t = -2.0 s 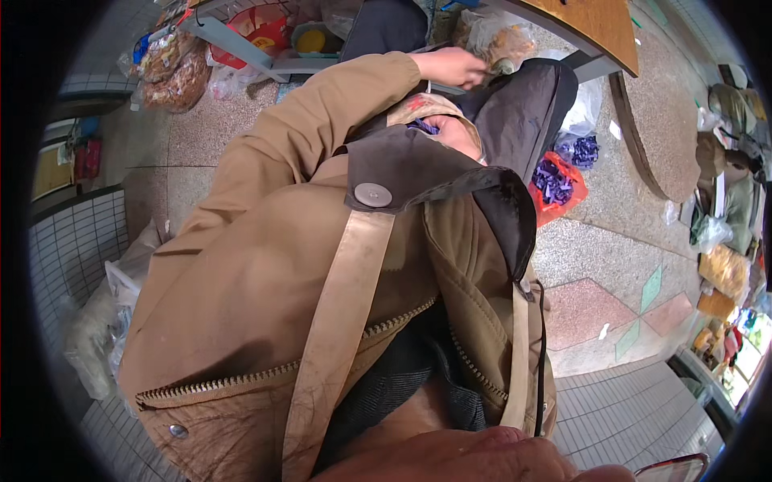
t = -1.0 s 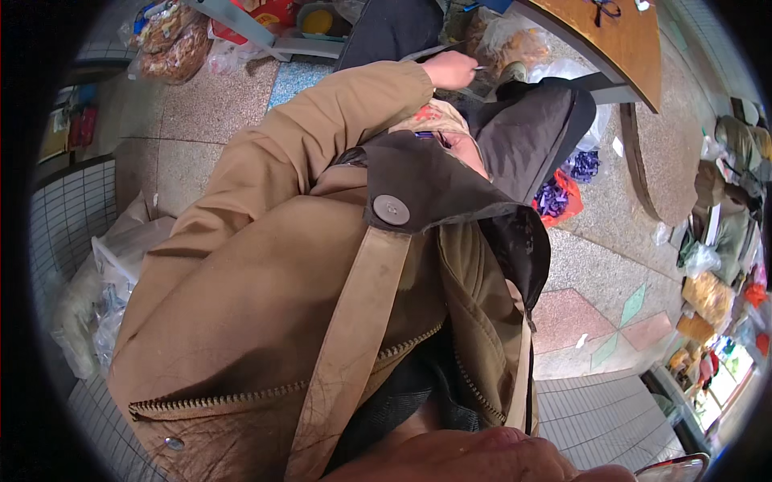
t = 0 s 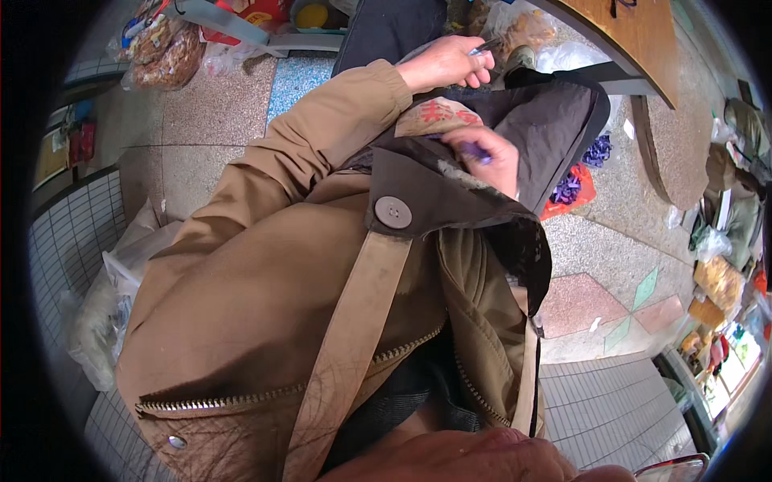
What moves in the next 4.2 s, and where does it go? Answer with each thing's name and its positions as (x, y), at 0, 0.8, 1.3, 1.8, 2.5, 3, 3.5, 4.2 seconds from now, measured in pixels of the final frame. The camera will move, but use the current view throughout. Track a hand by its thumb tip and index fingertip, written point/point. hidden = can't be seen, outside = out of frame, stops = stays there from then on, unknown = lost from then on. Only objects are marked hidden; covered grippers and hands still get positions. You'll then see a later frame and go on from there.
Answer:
small blue-handled thread snips: (481, 49) (482, 91) (465, 67) (487, 74) (502, 108) (503, 107) (501, 110) (502, 96)
bunch of purple striped ribbons: (475, 152) (515, 148) (545, 177) (525, 143) (518, 157) (518, 157) (516, 158) (531, 161)
left hand: (486, 59)/(487, 67) (498, 112)/(503, 108) (488, 87)/(481, 88) (504, 103)/(496, 109) (499, 114)/(500, 102) (497, 116)/(501, 106) (494, 117)/(499, 105) (505, 103)/(503, 105)
right hand: (453, 144)/(449, 135) (553, 111)/(538, 109) (602, 144)/(586, 145) (514, 127)/(514, 111) (516, 126)/(508, 124) (515, 127)/(507, 124) (515, 126)/(507, 122) (549, 130)/(539, 126)

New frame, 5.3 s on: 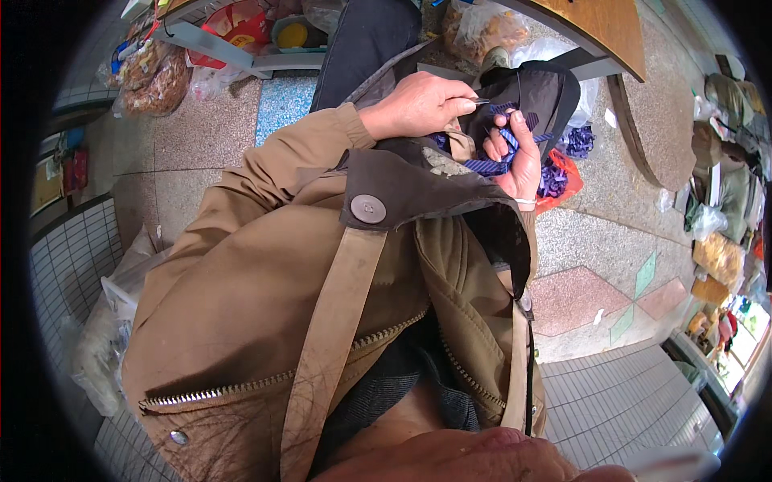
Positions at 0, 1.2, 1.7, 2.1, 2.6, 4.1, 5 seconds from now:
small blue-handled thread snips: (475, 100) (471, 60) (472, 77) (470, 74) (471, 88) (476, 89) (480, 96)
bunch of purple striped ribbons: (503, 147) (502, 124) (507, 129) (502, 147) (500, 146) (495, 128) (501, 146)
purple striped ribbon piece: hidden (484, 94) (500, 122) (490, 104) (490, 113) (482, 108) (494, 106)
left hand: (469, 106)/(470, 103) (482, 73)/(480, 59) (485, 99)/(470, 102) (482, 98)/(477, 98) (480, 109)/(479, 108) (474, 95)/(477, 87) (480, 103)/(477, 91)
right hand: (519, 116)/(509, 115) (491, 119)/(493, 115) (495, 124)/(498, 116) (511, 117)/(497, 109) (510, 116)/(502, 118) (475, 115)/(482, 110) (505, 116)/(498, 115)

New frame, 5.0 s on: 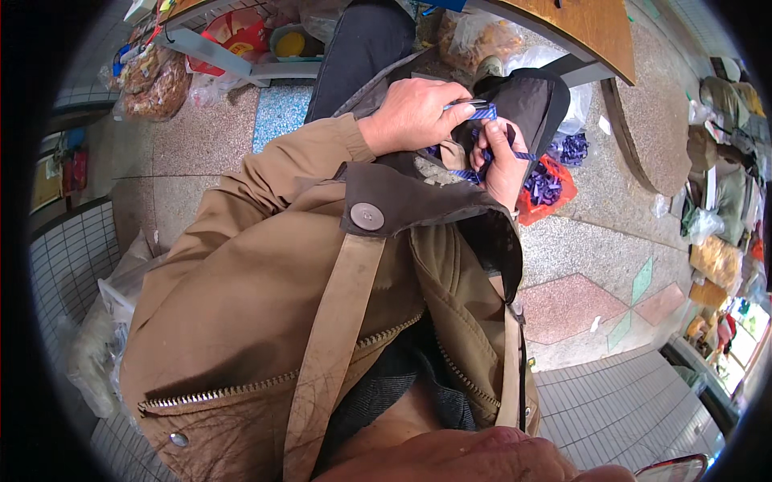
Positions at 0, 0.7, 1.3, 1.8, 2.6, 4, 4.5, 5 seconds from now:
small blue-handled thread snips: (468, 104) (473, 108) (454, 96) (449, 97) outside (459, 80) (460, 96) (473, 111)
purple striped ribbon piece: (482, 113) (475, 118) (475, 113) (471, 118) outside hidden hidden hidden
left hand: (468, 111)/(465, 99) (468, 112)/(467, 104) (467, 111)/(466, 115) (462, 112)/(460, 117) outside (474, 105)/(468, 112) (469, 108)/(466, 108) (472, 118)/(474, 107)
right hand: (494, 123)/(487, 122) (484, 124)/(479, 125) (503, 123)/(501, 109) (507, 121)/(502, 121) (492, 117)/(487, 125) (533, 121)/(523, 118) (500, 122)/(496, 117) (489, 125)/(483, 130)

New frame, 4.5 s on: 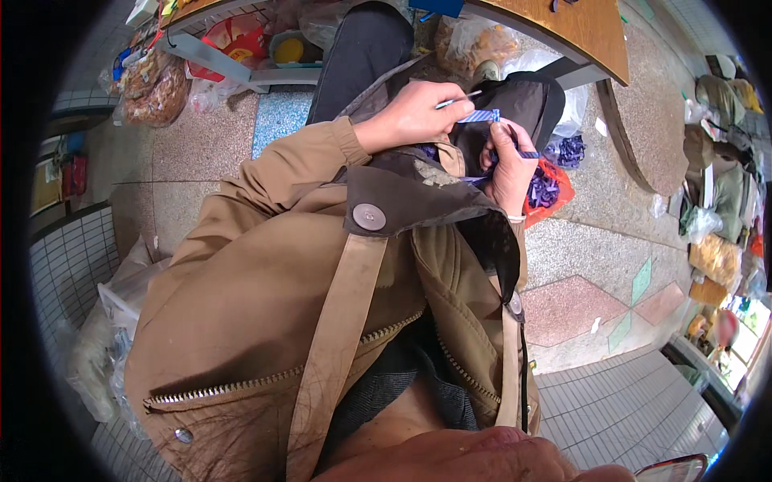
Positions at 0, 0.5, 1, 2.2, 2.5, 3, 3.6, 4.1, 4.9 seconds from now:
small blue-handled thread snips: (457, 100) (471, 115) (471, 111) (472, 121) (472, 122) (466, 119) (470, 126) (470, 127) (455, 78)
bunch of purple striped ribbons: (499, 152) (490, 160) (490, 160) (495, 156) (494, 154) (495, 156) (492, 156) (491, 157) (484, 141)
left hand: (466, 112)/(463, 112) (469, 122)/(471, 111) (468, 119)/(468, 113) (466, 125)/(462, 121) (467, 124)/(464, 122) (463, 124)/(459, 122) (464, 127)/(456, 127) (463, 127)/(455, 129) (468, 89)/(463, 81)
right hand: (497, 125)/(493, 120) (486, 128)/(481, 134) (486, 129)/(480, 129) (513, 126)/(503, 126) (509, 127)/(499, 127) (509, 127)/(499, 126) (505, 124)/(495, 124) (504, 124)/(495, 125) (479, 129)/(480, 127)

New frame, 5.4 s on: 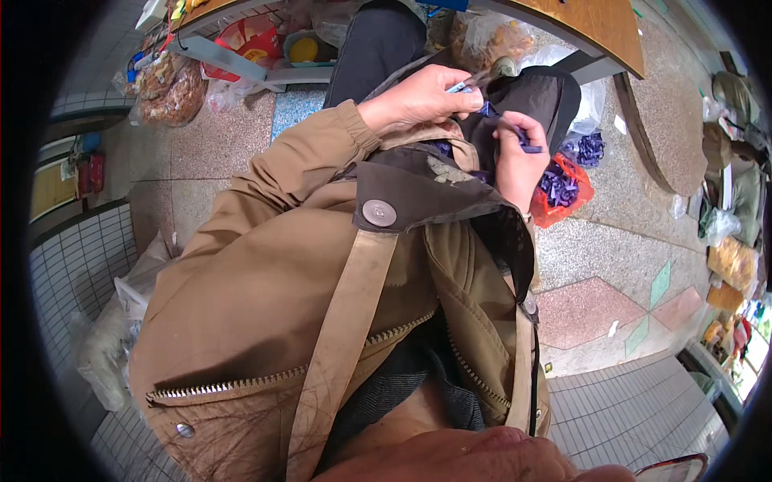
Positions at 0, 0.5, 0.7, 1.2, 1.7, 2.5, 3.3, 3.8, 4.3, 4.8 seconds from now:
small blue-handled thread snips: (468, 82) (460, 84) (465, 88) (474, 101) (479, 106) (481, 120) (482, 107) (482, 108) (482, 108) (464, 102)
bunch of purple striped ribbons: (514, 135) (500, 151) (500, 149) (516, 140) (501, 137) (493, 151) (498, 153) (497, 154) (494, 154) (504, 154)
purple striped ribbon piece: (489, 111) (480, 114) (487, 116) (490, 119) (485, 118) (483, 125) (493, 117) (491, 117) (482, 120) (475, 122)
left hand: (483, 103)/(475, 106) (478, 103)/(473, 106) (481, 109)/(474, 115) (489, 123)/(484, 118) (474, 110)/(479, 100) (468, 109)/(479, 103) (485, 114)/(478, 102) (484, 115)/(477, 107) (480, 112)/(476, 107) (478, 117)/(473, 119)
right hand: (502, 123)/(503, 115) (509, 124)/(492, 115) (510, 120)/(494, 115) (499, 121)/(500, 116) (478, 119)/(485, 121) (496, 121)/(490, 112) (505, 123)/(499, 120) (503, 124)/(496, 120) (496, 125)/(491, 122) (506, 126)/(504, 118)

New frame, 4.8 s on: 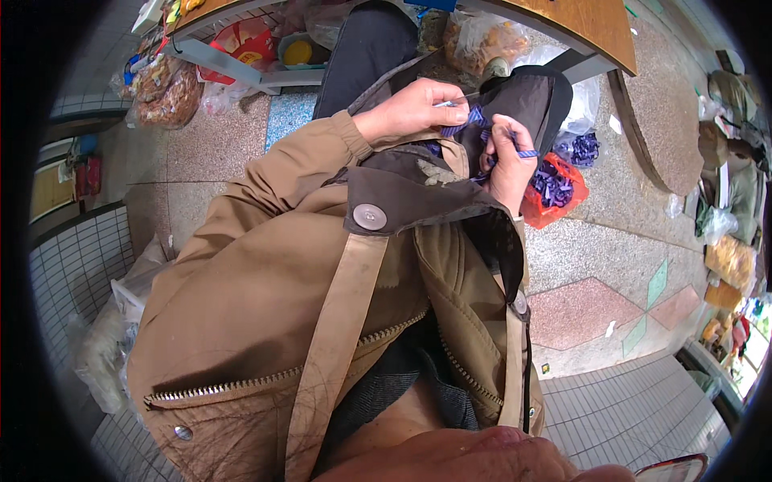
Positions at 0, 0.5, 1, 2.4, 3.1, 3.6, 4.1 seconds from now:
small blue-handled thread snips: (454, 102) (453, 108) (440, 89) outside (476, 90) (476, 92) (451, 71)
bunch of purple striped ribbons: (495, 154) (489, 152) (500, 151) (484, 149) (496, 143) (485, 136) (483, 141)
purple striped ribbon piece: (466, 122) (456, 135) (455, 115) outside hidden hidden hidden
left hand: (467, 117)/(463, 119) (465, 126)/(462, 130) (452, 110)/(442, 114) outside (491, 104)/(485, 110) (495, 111)/(486, 113) (476, 90)/(475, 86)
right hand: (496, 126)/(495, 118) (477, 123)/(473, 119) (511, 119)/(506, 116) (482, 121)/(479, 114) (522, 111)/(494, 101) (510, 111)/(482, 104) (502, 121)/(493, 114)

